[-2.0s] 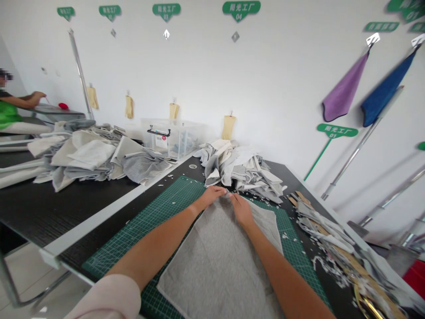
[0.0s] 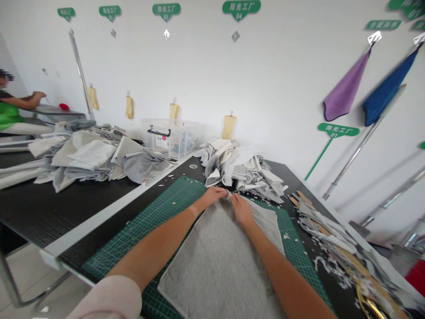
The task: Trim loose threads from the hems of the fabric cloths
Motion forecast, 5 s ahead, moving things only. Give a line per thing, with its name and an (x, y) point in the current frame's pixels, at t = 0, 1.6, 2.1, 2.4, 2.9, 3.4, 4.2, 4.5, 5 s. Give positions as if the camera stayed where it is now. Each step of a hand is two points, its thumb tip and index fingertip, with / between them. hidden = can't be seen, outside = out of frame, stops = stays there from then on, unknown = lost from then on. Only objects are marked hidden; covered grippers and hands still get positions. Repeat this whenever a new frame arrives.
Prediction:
grey hemmed cloth: (221, 264) (227, 266) (227, 266) (227, 266) (236, 260) (236, 269) stops
small blue thread snips: (230, 195) (242, 191) (251, 193) (268, 203) (275, 213) (275, 213) (273, 215) (271, 215) (269, 216)
left hand: (228, 193)/(226, 198) (327, 297)/(315, 301) (247, 237)/(243, 223) (242, 235)/(237, 229) (262, 214)/(260, 207) (263, 214)/(262, 208) stops
right hand: (231, 195)/(233, 204) (241, 190)/(240, 199) (251, 186)/(249, 195) (266, 194)/(265, 205) (277, 213)/(279, 225) (276, 214)/(278, 225) (276, 216)/(278, 227) (275, 217)/(277, 227) (272, 217)/(275, 226)

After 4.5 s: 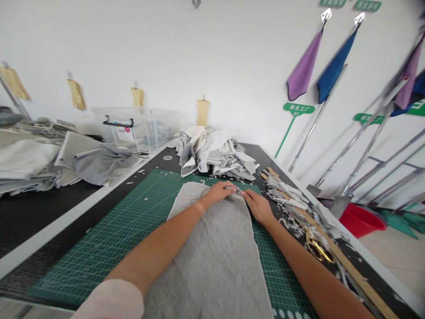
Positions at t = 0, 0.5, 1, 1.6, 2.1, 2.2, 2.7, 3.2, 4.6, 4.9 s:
small blue thread snips: (242, 192) (240, 193) (239, 193) (240, 192) (239, 192) (239, 192) (239, 192) (239, 192) (253, 191) (253, 191)
left hand: (236, 190)/(237, 190) (235, 192)/(237, 190) (235, 192)/(236, 191) (236, 189)/(237, 189) (236, 191)/(237, 192) (236, 191)/(237, 192) (237, 190)/(237, 190) (236, 190)/(236, 189) (233, 192)/(232, 189) (220, 182)/(220, 178)

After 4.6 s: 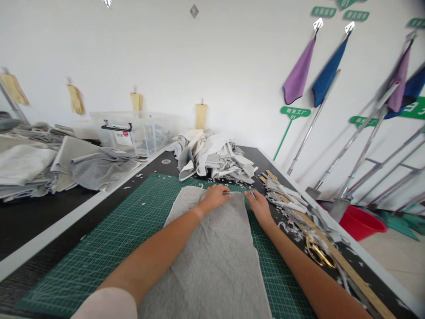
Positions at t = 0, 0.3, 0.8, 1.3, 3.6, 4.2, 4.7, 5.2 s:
grey hemmed cloth: (208, 251) (203, 249) (199, 251) (202, 250) (194, 237) (218, 239) (216, 237) (216, 236)
small blue thread snips: (252, 194) (251, 195) (250, 197) (250, 197) (248, 211) (256, 195) (254, 195) (253, 197)
left hand: (231, 195)/(230, 193) (218, 185)/(219, 182) (218, 224)/(218, 209) (204, 207)/(197, 208) (146, 204)/(145, 201) (161, 226)/(148, 231) (168, 201)/(169, 201) (172, 194)/(174, 183)
right hand: (247, 192)/(250, 200) (247, 192)/(249, 200) (244, 194)/(246, 201) (244, 194)/(247, 201) (244, 218)/(248, 220) (252, 195)/(252, 195) stops

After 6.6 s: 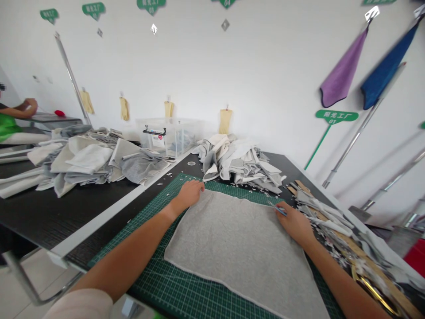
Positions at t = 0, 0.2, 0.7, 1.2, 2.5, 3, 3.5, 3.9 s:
grey hemmed cloth: (238, 246) (233, 247) (228, 245) (231, 248) stops
small blue thread snips: (280, 210) (281, 209) (288, 207) (291, 205) (280, 203) stops
left hand: (201, 190)/(203, 191) (192, 192)/(198, 192) (215, 195)/(217, 194) (271, 207)/(265, 199) (270, 202)/(272, 202) stops
right hand: (278, 209)/(277, 208) (278, 209)/(278, 207) (284, 206)/(285, 208) (290, 205)/(287, 213) (283, 204)/(281, 211) unknown

